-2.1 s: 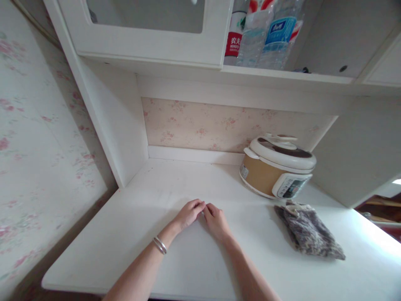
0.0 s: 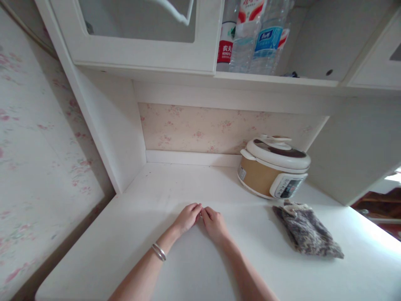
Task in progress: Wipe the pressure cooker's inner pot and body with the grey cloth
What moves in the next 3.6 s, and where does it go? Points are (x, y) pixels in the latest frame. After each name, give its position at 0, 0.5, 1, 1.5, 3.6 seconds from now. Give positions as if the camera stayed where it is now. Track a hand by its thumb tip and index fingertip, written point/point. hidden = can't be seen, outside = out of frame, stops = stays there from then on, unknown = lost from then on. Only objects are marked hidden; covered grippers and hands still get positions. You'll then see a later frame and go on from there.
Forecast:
left hand: (203, 204)/(200, 215) (204, 205)/(200, 216) (243, 164)/(241, 173) (252, 154)/(252, 160) unknown

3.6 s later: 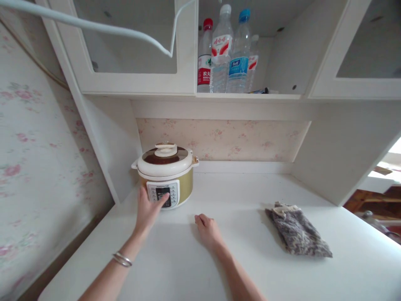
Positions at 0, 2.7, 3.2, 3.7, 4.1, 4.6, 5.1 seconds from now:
grey patterned cloth: (298, 230) (191, 211) (138, 243) stops
right hand: (197, 216)/(195, 226) (187, 213)/(184, 209) (123, 274)/(120, 254) (196, 202)/(192, 205) (209, 216)/(205, 220) stops

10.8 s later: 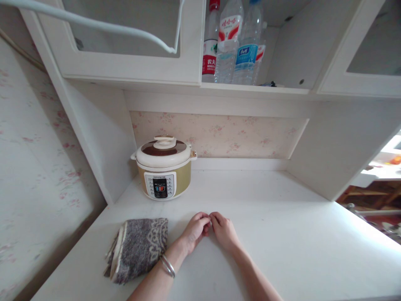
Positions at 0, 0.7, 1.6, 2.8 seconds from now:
gold and white pressure cooker body: (164, 178) (164, 178) (162, 178) (200, 187)
white and brown cooker lid: (164, 150) (164, 150) (161, 151) (200, 156)
left hand: (212, 220)/(211, 219) (210, 221)/(211, 219) (208, 220)/(208, 219) (192, 208)/(184, 201)
right hand: (212, 216)/(208, 221) (212, 215)/(208, 220) (189, 155)/(190, 157) (232, 161)/(234, 160)

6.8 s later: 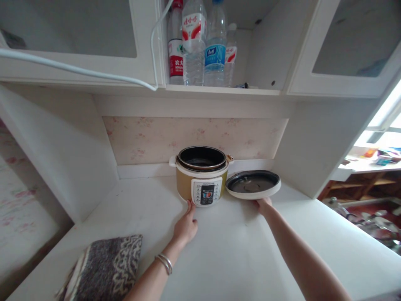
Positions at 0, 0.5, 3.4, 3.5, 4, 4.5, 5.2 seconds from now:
white and brown cooker lid: (253, 184) (242, 195) stops
gold inner pot with black interior: (202, 158) (202, 158) (191, 135) (182, 133) (131, 168) (129, 192) (128, 198)
left hand: (195, 221)/(194, 201) (193, 221)/(194, 202) (172, 153)/(169, 136) (160, 151)/(157, 132) (100, 190)/(104, 171) (101, 205)/(105, 191) (106, 203)/(107, 194)
right hand: (253, 192)/(254, 190) (252, 205)/(251, 202) (209, 132)/(210, 129) (201, 129)/(203, 128) (151, 166)/(155, 162) (147, 189)/(151, 185) (126, 224)/(135, 227)

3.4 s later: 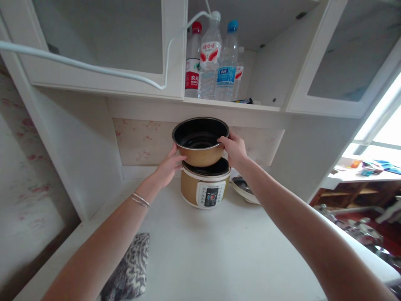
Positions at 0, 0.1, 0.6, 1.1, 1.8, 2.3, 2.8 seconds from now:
gold inner pot with black interior: (200, 142) (194, 140) (148, 170) (141, 193) (138, 198) stops
grey patterned cloth: (130, 269) (130, 269) (130, 269) (130, 269) (130, 269) (111, 262) (111, 265)
left hand: (186, 158)/(182, 142) (177, 156)/(174, 139) (123, 190)/(125, 172) (118, 204)/(121, 191) (120, 202)/(118, 193) (118, 203)/(121, 196) (117, 204)/(119, 197)
right hand: (219, 141)/(219, 138) (214, 138)/(214, 137) (168, 169)/(170, 166) (158, 190)/(161, 186) (140, 222)/(146, 226) (112, 287)/(106, 254) (119, 273)/(107, 268)

